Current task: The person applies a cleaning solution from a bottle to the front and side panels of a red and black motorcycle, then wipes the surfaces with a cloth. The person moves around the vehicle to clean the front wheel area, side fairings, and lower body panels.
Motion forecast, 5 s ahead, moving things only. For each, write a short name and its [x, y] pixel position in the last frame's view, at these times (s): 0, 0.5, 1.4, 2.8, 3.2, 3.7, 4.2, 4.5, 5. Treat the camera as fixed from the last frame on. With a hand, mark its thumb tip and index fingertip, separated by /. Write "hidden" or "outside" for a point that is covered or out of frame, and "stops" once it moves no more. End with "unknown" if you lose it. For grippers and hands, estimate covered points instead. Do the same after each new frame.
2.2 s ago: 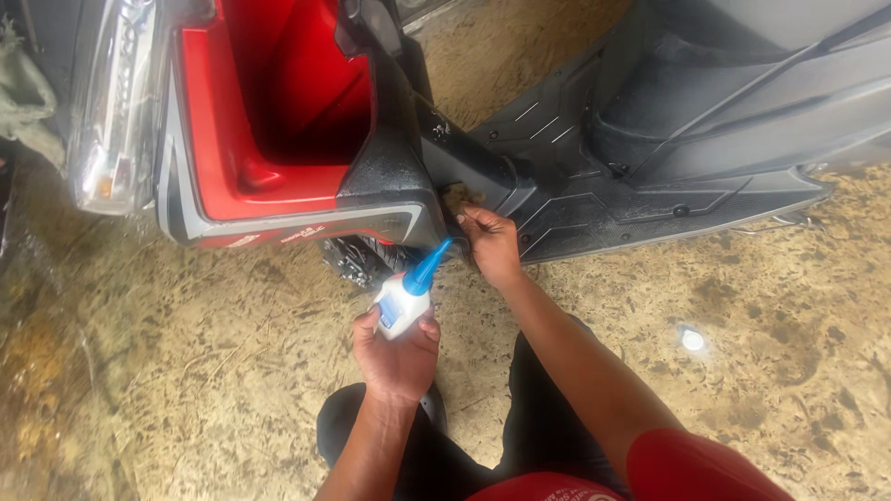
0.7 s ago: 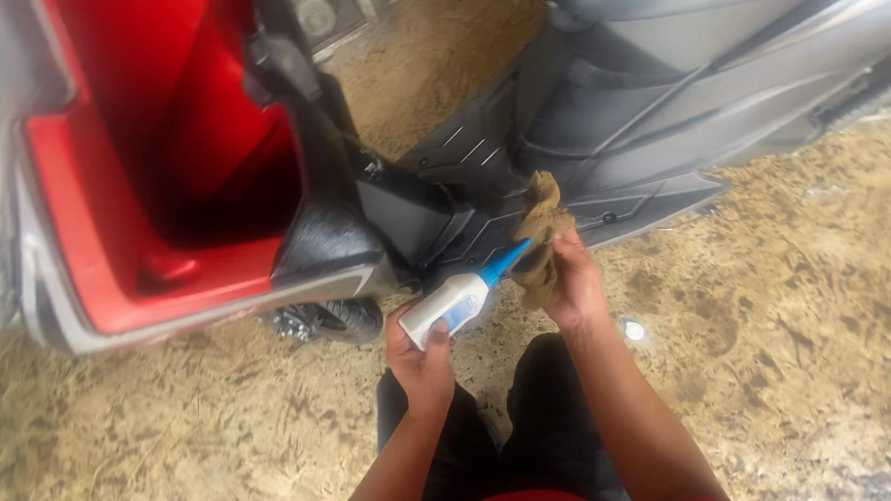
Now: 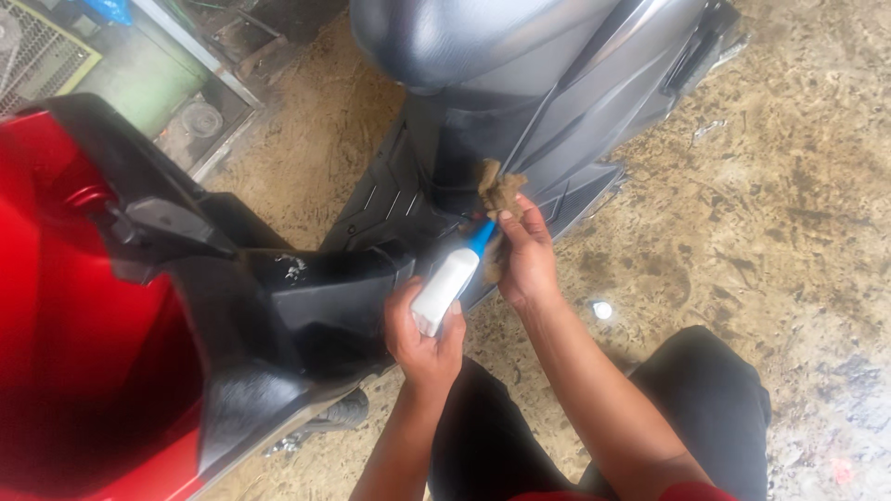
white bottle with blue nozzle: [450, 281] [566, 155] [451, 211] [445, 211] [444, 224] [423, 214] [422, 215] [408, 227] [396, 237]
brown cloth: [498, 198] [663, 92] [548, 125] [524, 184] [597, 111] [515, 93] [479, 107] [485, 131] [467, 149]
left hand: [453, 300]/[419, 283] [570, 182]/[540, 156] [430, 232]/[426, 223] [425, 225]/[430, 205] [420, 240]/[428, 217] [401, 233]/[408, 211] [402, 234]/[409, 211] [389, 249]/[396, 225] [376, 260]/[384, 233]
right hand: [507, 214]/[510, 192] [661, 113]/[695, 91] [572, 136]/[580, 132] [552, 204]/[556, 201] [598, 127]/[591, 123] [543, 94]/[534, 88] [498, 115]/[487, 98] [523, 152]/[495, 121] [475, 192]/[462, 159]

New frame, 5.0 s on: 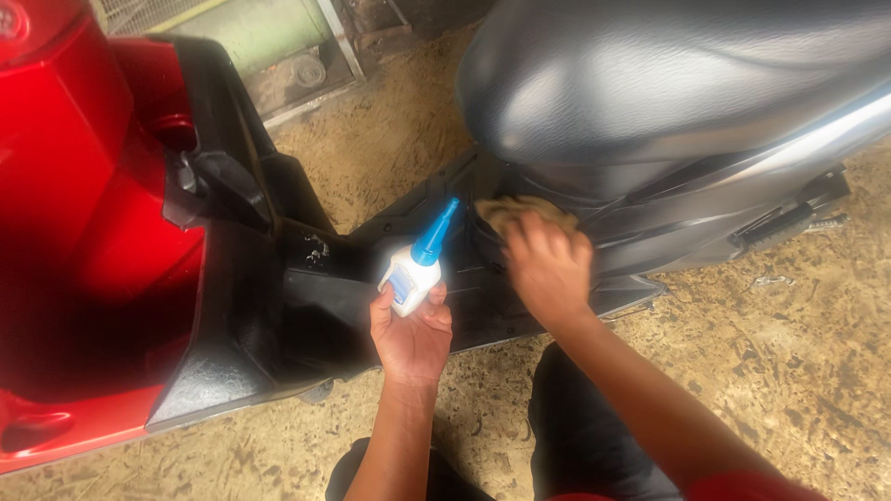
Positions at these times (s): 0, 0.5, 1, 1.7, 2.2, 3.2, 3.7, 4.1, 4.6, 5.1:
white bottle with blue nozzle: [415, 270] [411, 268] [409, 277] [432, 280] [414, 280] [486, 268] [450, 283] [411, 328] [395, 394] [390, 373]
brown cloth: [518, 213] [504, 249] [494, 274] [488, 240] [470, 236] [676, 239] [620, 285] [451, 303] [443, 290] [461, 299]
left hand: [387, 284]/[407, 260] [383, 283]/[401, 258] [382, 290]/[399, 265] [403, 293]/[419, 267] [386, 292]/[404, 269] [462, 278]/[477, 257] [424, 293]/[439, 272] [383, 344]/[397, 326] [376, 424]/[378, 412] [391, 382]/[379, 380]
right hand: [508, 254]/[509, 220] [497, 273]/[493, 252] [492, 300]/[477, 269] [479, 271]/[467, 248] [458, 257]/[460, 235] [631, 254]/[695, 232] [615, 294]/[624, 269] [434, 348]/[431, 321] [436, 333]/[424, 304] [456, 333]/[446, 304]

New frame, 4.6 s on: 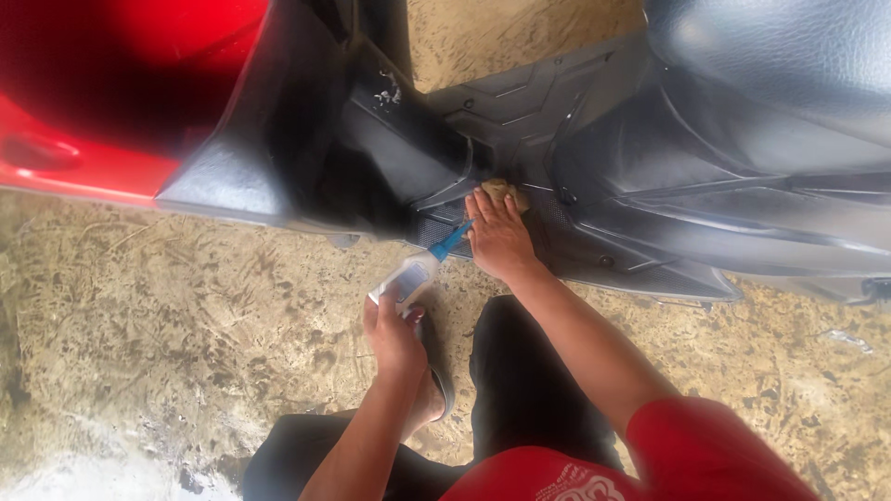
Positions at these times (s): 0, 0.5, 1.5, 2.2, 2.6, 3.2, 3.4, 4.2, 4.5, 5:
white bottle with blue nozzle: [414, 274] [416, 253] [390, 289] [419, 273] [430, 267] [417, 280] [421, 272] [395, 285] [367, 285] [340, 294]
brown cloth: [501, 195] [515, 213] [433, 227] [613, 275] [505, 226] [646, 309] [634, 302] [524, 284] [492, 271] [487, 278]
left hand: [386, 292]/[391, 282] [415, 261]/[403, 254] [360, 305]/[373, 295] [386, 283]/[400, 272] [398, 280]/[410, 269] [388, 285]/[400, 273] [393, 275]/[407, 263] [368, 290]/[383, 278] [339, 291]/[356, 278] [308, 301]/[327, 285]
right hand: [475, 234]/[476, 200] [495, 244]/[497, 211] [431, 260]/[420, 237] [583, 299]/[577, 268] [485, 257]/[479, 234] [674, 306]/[658, 278] [661, 299]/[646, 271] [541, 284]/[535, 265] [505, 259]/[489, 244] [499, 240]/[481, 219]

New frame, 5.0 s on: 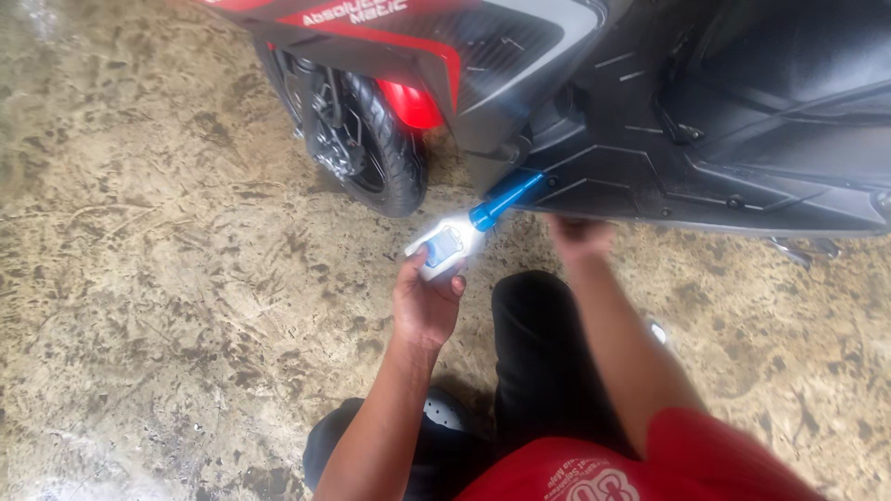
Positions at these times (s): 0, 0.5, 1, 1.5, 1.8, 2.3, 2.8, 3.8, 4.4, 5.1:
white bottle with blue nozzle: [452, 242] [443, 254] [481, 241] [422, 257] [452, 249] [582, 244] [565, 234] [534, 243] [508, 235] [557, 211]
brown cloth: [588, 236] [587, 242] [585, 249] [494, 211] [659, 211] [760, 275] [740, 254] hidden [761, 257] [748, 260]
metal motorcycle side stand: [788, 250] [788, 250] [788, 250] [788, 250] [788, 250] [729, 249] [634, 267] stops
left hand: [420, 248]/[432, 235] [418, 259]/[428, 243] [454, 246]/[463, 228] [395, 270]/[404, 244] [429, 256]/[444, 234] [554, 249]/[566, 232] [546, 235]/[555, 220] [511, 244]/[525, 227] [488, 235]/[503, 221] [533, 206]/[551, 200]
right hand: [602, 193]/[579, 173] [589, 196]/[562, 178] [625, 232]/[600, 225] [502, 217]/[502, 208] [663, 223]/[673, 215] [754, 282]/[746, 269] [767, 228]/[738, 209] [744, 197]/[718, 190] [805, 240]/[784, 240] [767, 258]/[771, 253]

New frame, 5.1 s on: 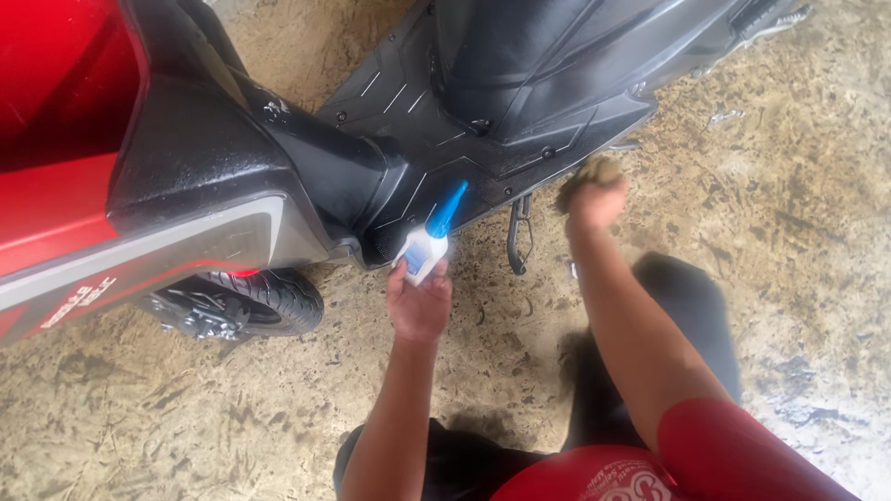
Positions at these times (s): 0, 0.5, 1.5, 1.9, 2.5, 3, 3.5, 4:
white bottle with blue nozzle: [425, 248] [424, 244] [437, 228] [445, 225] [437, 216] [474, 197] [500, 174] [381, 218]
brown cloth: [589, 181] [537, 232] [510, 259] [525, 235] [531, 239] [503, 244] [583, 188] [416, 152]
left hand: [402, 258]/[415, 241] [402, 255]/[417, 232] [416, 239]/[431, 217] [423, 235]/[438, 214] [416, 231]/[427, 213] [448, 208]/[458, 192] [474, 185]/[483, 173] [368, 247]/[371, 235]
right hand: [599, 173]/[600, 166] [535, 221]/[526, 230] [512, 281]/[504, 259] [540, 231]/[538, 219] [541, 235]/[532, 227] [494, 241]/[490, 254] [581, 174]/[578, 166] [424, 131]/[422, 130]

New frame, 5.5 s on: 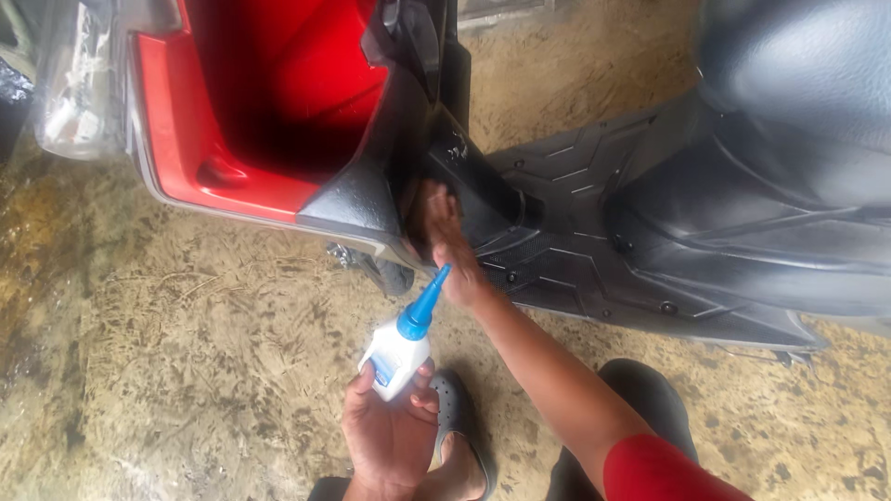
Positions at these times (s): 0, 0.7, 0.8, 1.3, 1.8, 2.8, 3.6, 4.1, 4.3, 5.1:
white bottle with blue nozzle: [398, 348] [390, 344] [395, 334] [394, 328] [398, 335] [335, 350] [331, 358] [293, 364] [294, 364] [314, 347]
brown cloth: [422, 209] [459, 248] [469, 248] [471, 281] [473, 283] hidden [469, 252] [443, 135] [438, 171] [439, 146]
left hand: [367, 369]/[392, 345] [357, 367]/[359, 347] [370, 357]/[367, 338] [395, 345]/[366, 327] [399, 350]/[371, 333] [295, 375]/[312, 345] [291, 381]/[309, 344] [257, 390]/[278, 344] [252, 388]/[279, 347] [279, 365]/[308, 321]
right hand: [443, 246]/[437, 209] [454, 259]/[454, 252] [476, 266]/[479, 258] [489, 261]/[482, 257] [492, 263]/[470, 259] [431, 260]/[415, 242] [465, 233]/[462, 236] [437, 172]/[440, 148] [425, 201]/[433, 177] [435, 148]/[433, 153]

